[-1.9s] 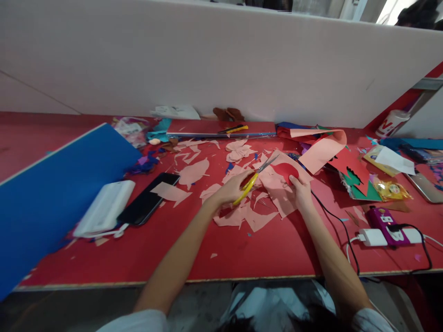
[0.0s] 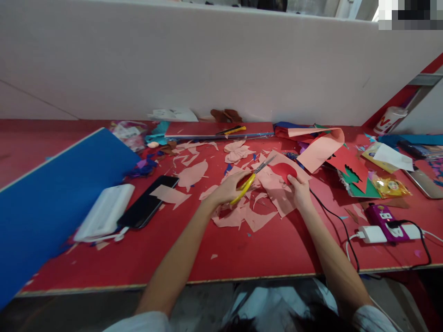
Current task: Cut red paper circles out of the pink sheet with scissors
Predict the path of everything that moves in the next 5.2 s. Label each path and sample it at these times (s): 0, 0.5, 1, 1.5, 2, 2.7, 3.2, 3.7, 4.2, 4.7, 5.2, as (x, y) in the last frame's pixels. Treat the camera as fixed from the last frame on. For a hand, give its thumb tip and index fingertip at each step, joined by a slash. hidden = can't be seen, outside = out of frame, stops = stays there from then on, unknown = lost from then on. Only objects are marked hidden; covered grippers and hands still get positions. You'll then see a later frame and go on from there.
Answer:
yellow and red handled scissors: (250, 179) (250, 179) (250, 180) (250, 179) (246, 172) (245, 177) (241, 176) (241, 176) (241, 176) (241, 176) (246, 175)
pink paper sheet with red circle: (280, 178) (281, 179) (280, 179) (280, 179) (281, 180) (283, 180) (275, 191) (274, 183) (276, 183) (278, 181) (284, 178)
left hand: (251, 187)/(255, 174) (248, 188)/(253, 175) (251, 188)/(253, 173) (250, 188)/(254, 174) (248, 185)/(248, 166) (242, 175)/(238, 175) (269, 191)/(272, 186) (267, 186)/(267, 189) (271, 190)/(268, 191) (269, 189)/(262, 193) (245, 179)/(242, 176)

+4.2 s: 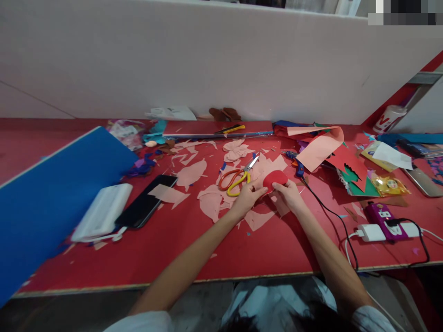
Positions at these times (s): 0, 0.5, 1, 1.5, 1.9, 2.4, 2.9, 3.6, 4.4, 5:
yellow and red handled scissors: (241, 175) (241, 175) (245, 174) (239, 176) (245, 180) (255, 187) stops
pink paper sheet with red circle: (275, 182) (278, 179) (283, 177) (287, 175) (292, 173) (296, 171) stops
left hand: (270, 189)/(267, 190) (268, 188)/(261, 192) (244, 178)/(241, 175) (240, 181)/(232, 174) unknown
right hand: (272, 184)/(274, 183) (276, 181)/(277, 183) (283, 177)/(282, 177) (287, 175)/(285, 173) (293, 172)/(292, 170) (297, 170)/(298, 172) stops

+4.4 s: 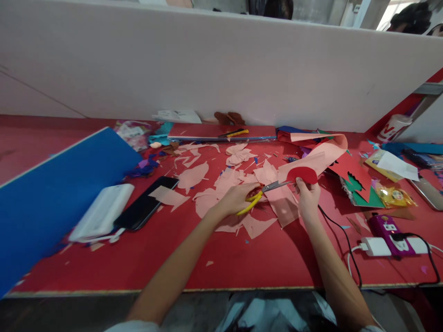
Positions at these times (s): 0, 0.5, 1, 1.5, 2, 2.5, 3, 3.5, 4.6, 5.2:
yellow and red handled scissors: (258, 195) (258, 195) (259, 194) (260, 194) (263, 194) (267, 196) (271, 196) (271, 196) (268, 195) (264, 195)
left hand: (259, 198)/(262, 190) (262, 198)/(260, 195) (261, 198)/(259, 196) (263, 198)/(261, 194) (264, 196)/(264, 191) (267, 197)/(267, 190) (270, 199)/(268, 192) (270, 200)/(268, 194) (268, 196)/(265, 196) (264, 197)/(265, 192)
right hand: (298, 178)/(298, 181) (298, 178)/(298, 180) (299, 177)/(300, 181) (298, 177)/(300, 180) (297, 179)/(299, 180) (297, 180)/(301, 183) (295, 181)/(300, 191) (295, 182)/(300, 190) (295, 183)/(297, 186) (291, 183)/(294, 185)

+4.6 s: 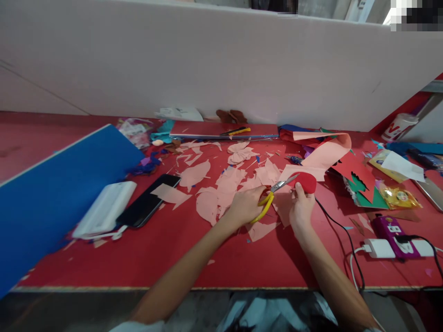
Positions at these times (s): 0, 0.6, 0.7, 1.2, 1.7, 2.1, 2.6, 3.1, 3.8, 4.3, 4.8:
yellow and red handled scissors: (270, 195) (266, 194) (267, 194) (261, 192) (259, 191) (258, 191) (256, 191) stops
pink paper sheet with red circle: (302, 181) (299, 180) (299, 180) (295, 180) (291, 179) (290, 179) (288, 181) (287, 181) (287, 181) (283, 184) (282, 185)
left hand: (270, 196)/(267, 195) (266, 196)/(267, 191) (265, 196)/(267, 191) (261, 194)/(263, 186) (260, 196)/(263, 186) (258, 196)/(262, 187) (255, 195)/(262, 185) (254, 195)/(261, 186) (254, 194)/(259, 190) (254, 195)/(260, 188) (249, 196)/(257, 187)
right hand: (298, 182)/(299, 186) (294, 183)/(297, 184) (294, 183)/(297, 184) (291, 183)/(293, 186) (288, 183)/(290, 187) (287, 183)/(289, 186) (285, 184)/(286, 189) (284, 185)/(286, 190) (285, 185)/(288, 189) (281, 188)/(284, 192) (282, 189)/(283, 189)

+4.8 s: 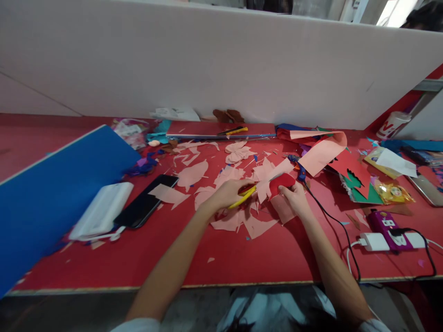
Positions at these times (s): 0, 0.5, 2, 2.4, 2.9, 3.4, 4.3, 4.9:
yellow and red handled scissors: (252, 190) (250, 192) (250, 193) (250, 193) (250, 192) (250, 193) (244, 179) (242, 185)
pink paper sheet with red circle: (280, 183) (277, 188) (277, 192) (276, 192) (276, 192) (276, 192) (277, 192) (273, 194)
left hand: (248, 194)/(255, 186) (252, 192)/(256, 184) (249, 194)/(254, 186) (249, 193)/(254, 184) (249, 194)/(254, 185) (247, 194)/(254, 185) (244, 184)/(241, 182) (266, 192)/(271, 191)
right hand: (280, 187)/(281, 187) (277, 191)/(275, 192) (280, 195)/(273, 193) (280, 195)/(272, 191) (279, 195)/(271, 191) (280, 195)/(272, 193) (280, 196)/(277, 197) (276, 201)/(266, 197)

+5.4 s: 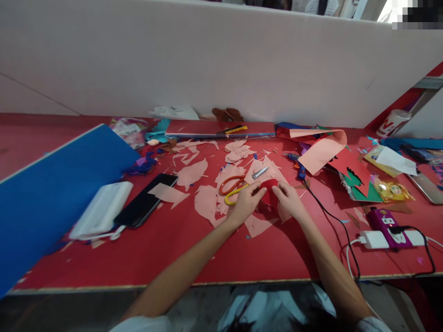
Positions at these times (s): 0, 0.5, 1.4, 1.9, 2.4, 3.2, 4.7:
yellow and red handled scissors: (242, 184) (242, 184) (247, 185) (249, 176) (257, 191) (256, 190) (251, 182)
pink paper sheet with red circle: (270, 192) (271, 192) (276, 190) (280, 189) stops
left hand: (266, 189)/(265, 194) (268, 190)/(264, 196) (246, 186)/(240, 182) (248, 183)/(246, 178) (260, 196)/(265, 185) (260, 199)/(264, 190) (250, 187)/(250, 182)
right hand: (273, 188)/(271, 193) (272, 186)/(271, 192) (279, 183)/(282, 192) (283, 182)/(286, 190) (288, 181)/(290, 191) (287, 180)/(291, 192) (284, 180)/(289, 191)

